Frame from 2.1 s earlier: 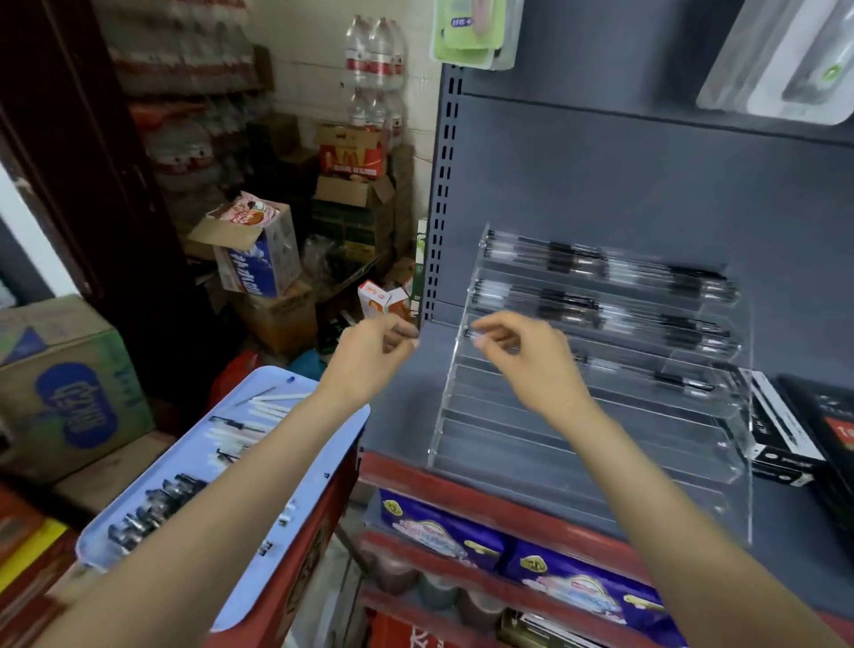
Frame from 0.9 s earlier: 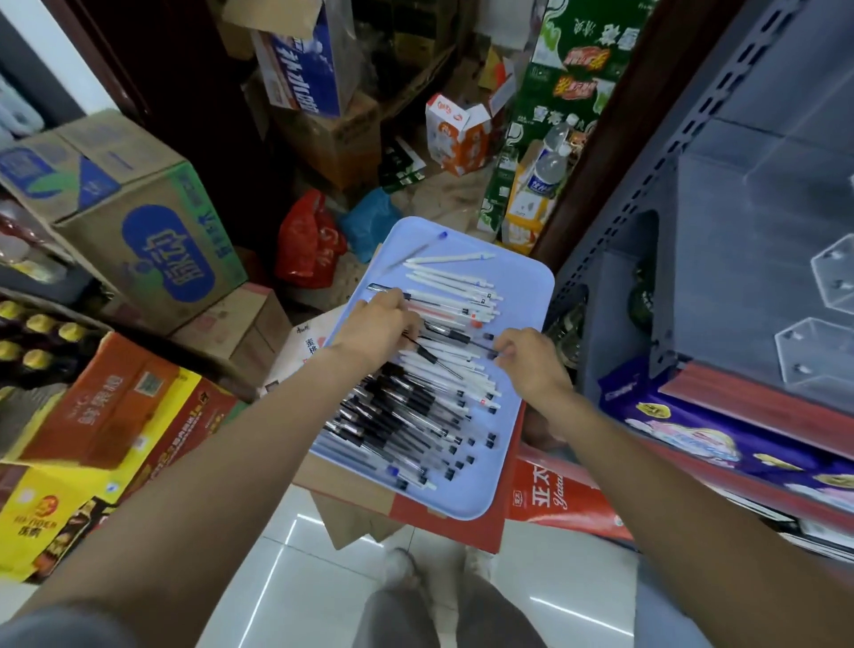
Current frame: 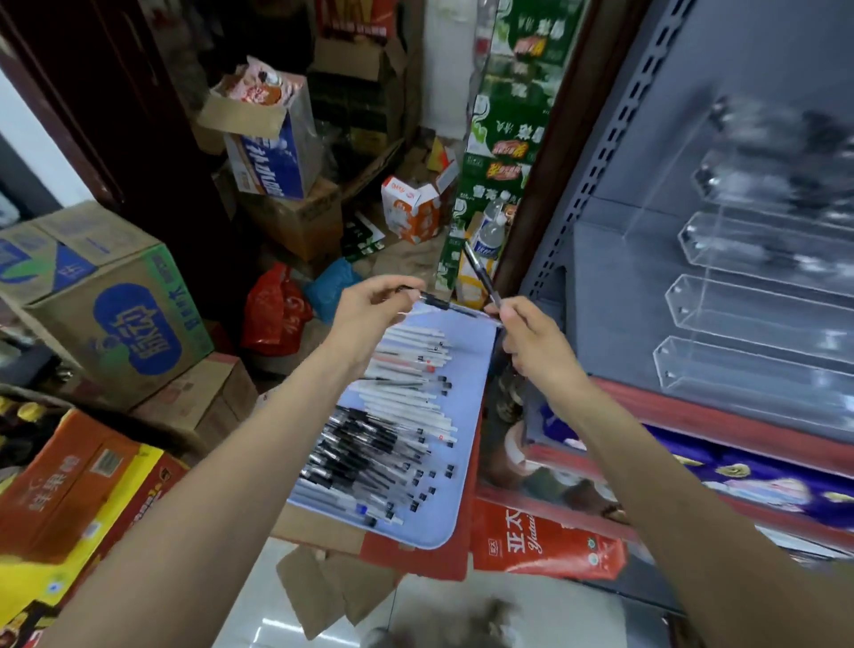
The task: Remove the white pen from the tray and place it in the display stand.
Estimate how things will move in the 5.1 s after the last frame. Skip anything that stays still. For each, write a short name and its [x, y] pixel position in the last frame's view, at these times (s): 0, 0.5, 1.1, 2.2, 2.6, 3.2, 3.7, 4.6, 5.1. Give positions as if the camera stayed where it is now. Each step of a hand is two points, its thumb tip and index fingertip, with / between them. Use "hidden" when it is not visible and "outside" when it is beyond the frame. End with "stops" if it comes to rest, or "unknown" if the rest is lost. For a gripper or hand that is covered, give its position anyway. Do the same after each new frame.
black-capped clear pen: [451, 307] [763, 199] outside outside hidden hidden hidden hidden hidden
black-capped clear pen: [484, 281] outside outside outside outside [793, 253] [787, 257] hidden hidden
left hand: [413, 294]/[422, 286] [733, 196]/[747, 187] outside outside [792, 209]/[798, 183] [737, 215]/[706, 187] [734, 216]/[698, 190] [458, 291]/[460, 295] [346, 367]/[350, 339]
right hand: [502, 303]/[486, 319] outside/[815, 218] outside outside outside [844, 255]/[844, 253] [841, 258]/[816, 265] [540, 295]/[519, 296] [423, 374]/[418, 344]

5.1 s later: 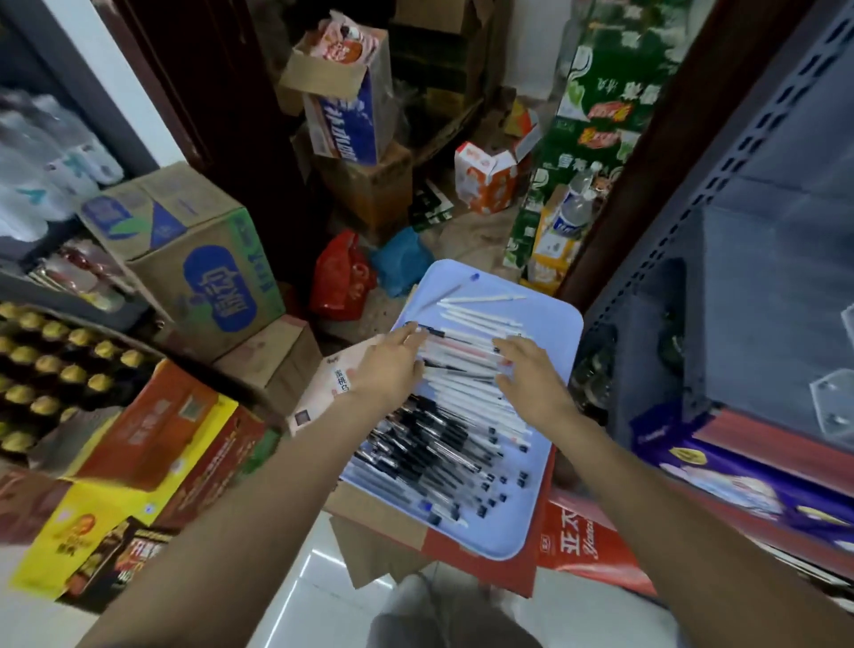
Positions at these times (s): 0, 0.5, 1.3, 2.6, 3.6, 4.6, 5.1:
black-capped clear pen: hidden hidden [449, 354] outside outside outside outside
black-capped clear pen: hidden hidden [482, 351] outside outside hidden hidden
left hand: [417, 355]/[423, 325] [415, 345]/[423, 332] [424, 352]/[427, 349] outside outside outside outside
right hand: [498, 371]/[494, 337] [493, 346]/[486, 345] [519, 366]/[517, 372] outside outside outside outside

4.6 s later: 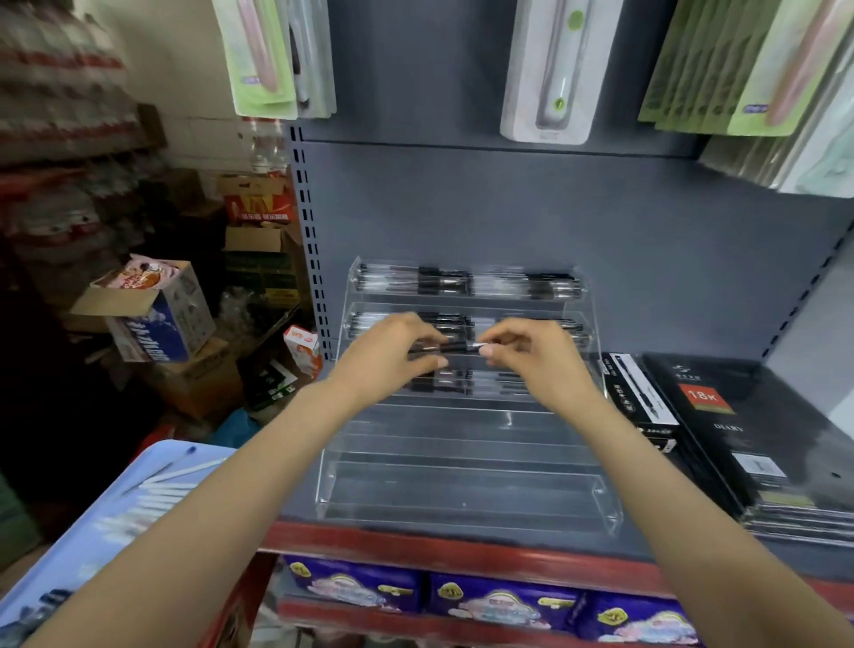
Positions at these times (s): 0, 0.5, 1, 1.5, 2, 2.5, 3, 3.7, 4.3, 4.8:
black-capped clear pen: [443, 347] [409, 375] [408, 378] [409, 378] hidden hidden hidden hidden hidden hidden
black-capped clear pen: hidden hidden hidden hidden hidden hidden hidden [94, 467] [278, 347] [363, 314]
black-capped clear pen: hidden hidden hidden hidden hidden hidden [92, 614] [125, 464] [296, 351] [369, 347]
left hand: [445, 357]/[446, 336] [350, 349]/[336, 306] [388, 377]/[397, 363] [385, 376]/[392, 366] [161, 439]/[171, 433] [30, 643]/[68, 600] [42, 643]/[70, 615] [79, 497]/[98, 491] [261, 318]/[259, 327] [380, 304]/[392, 333]
right hand: [479, 349]/[476, 343] [452, 366]/[442, 367] [440, 386]/[434, 366] [431, 385]/[429, 368] [196, 434]/[186, 428] [98, 636]/[118, 598] [125, 617]/[134, 611] [142, 514]/[119, 523] [305, 424]/[295, 434] [386, 394]/[389, 385]

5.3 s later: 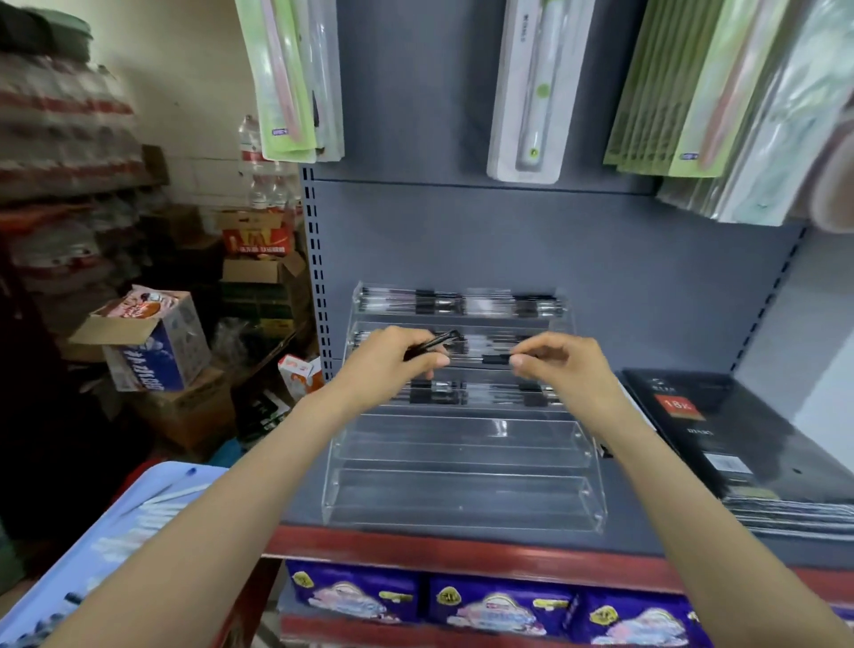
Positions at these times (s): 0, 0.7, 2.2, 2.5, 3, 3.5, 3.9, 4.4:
black-capped clear pen: [418, 349] [441, 358] [410, 383] [407, 381] hidden hidden hidden hidden
black-capped clear pen: [491, 358] [515, 385] hidden hidden hidden hidden hidden hidden
black-capped clear pen: hidden hidden hidden hidden hidden hidden [78, 642] [37, 626]
left hand: [449, 352]/[445, 360] [439, 361]/[452, 340] [341, 359]/[342, 347] [341, 366]/[340, 355] [158, 462]/[162, 460] outside/[72, 632] [45, 647]/[75, 622] [13, 631]/[25, 623]
right hand: [511, 358]/[507, 354] [546, 374]/[540, 377] [449, 374]/[443, 373] [428, 371]/[423, 366] [213, 444]/[198, 436] outside/[110, 628] [113, 644]/[115, 636] outside/[121, 636]

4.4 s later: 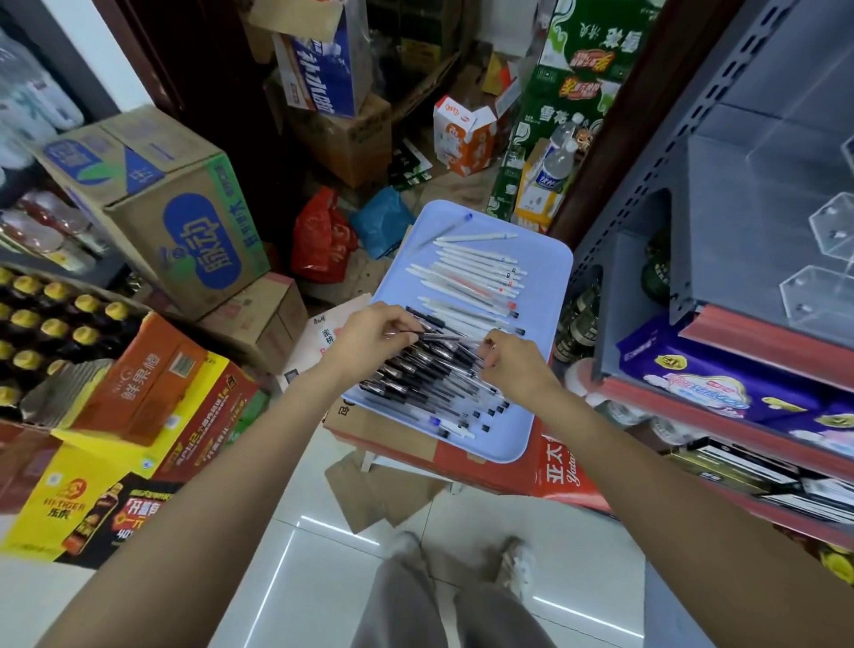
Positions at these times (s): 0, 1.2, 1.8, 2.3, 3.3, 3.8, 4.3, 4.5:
black-capped clear pen: [430, 334] outside outside outside hidden hidden hidden hidden
black-capped clear pen: [456, 343] outside outside outside outside outside outside outside
left hand: [414, 333]/[420, 329] outside outside outside outside outside outside outside
right hand: [485, 369]/[482, 358] outside outside outside outside outside outside outside

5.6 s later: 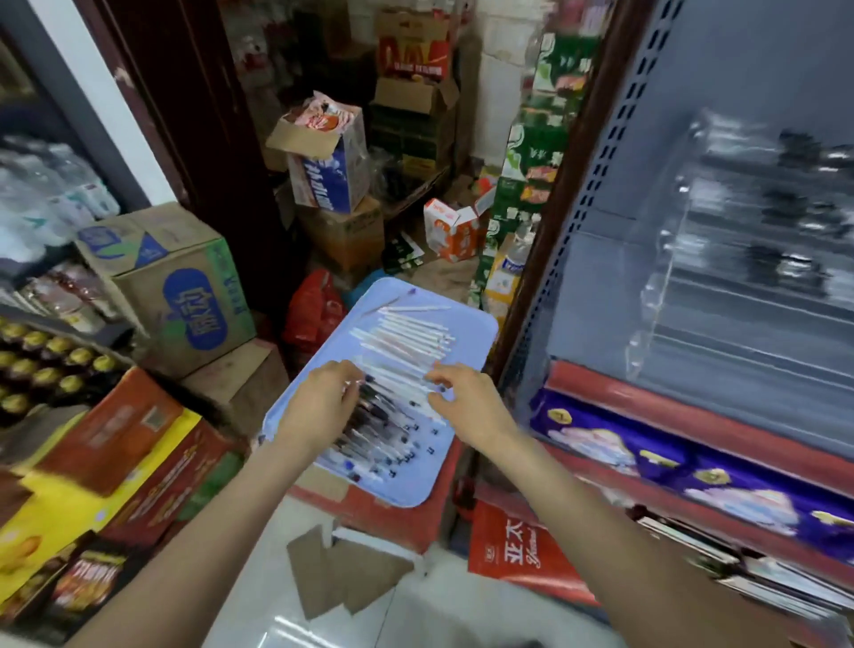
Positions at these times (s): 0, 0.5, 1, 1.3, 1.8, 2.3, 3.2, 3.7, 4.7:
black-capped clear pen: hidden hidden [375, 391] [384, 369] [592, 258] outside [761, 257] hidden hidden
black-capped clear pen: hidden [379, 407] [405, 373] [439, 342] [716, 262] outside outside outside [750, 262]
left hand: [352, 381]/[360, 372] [334, 407]/[352, 393] [350, 397]/[361, 393] [366, 350]/[375, 344] [617, 217]/[635, 190] outside [753, 250]/[755, 248] [742, 231]/[742, 218] [689, 232]/[676, 204]
right hand: [428, 391]/[424, 371] [419, 423]/[409, 431] [424, 393]/[414, 395] [432, 367]/[434, 354] [708, 259]/[682, 275] outside outside outside [783, 268]/[759, 262]

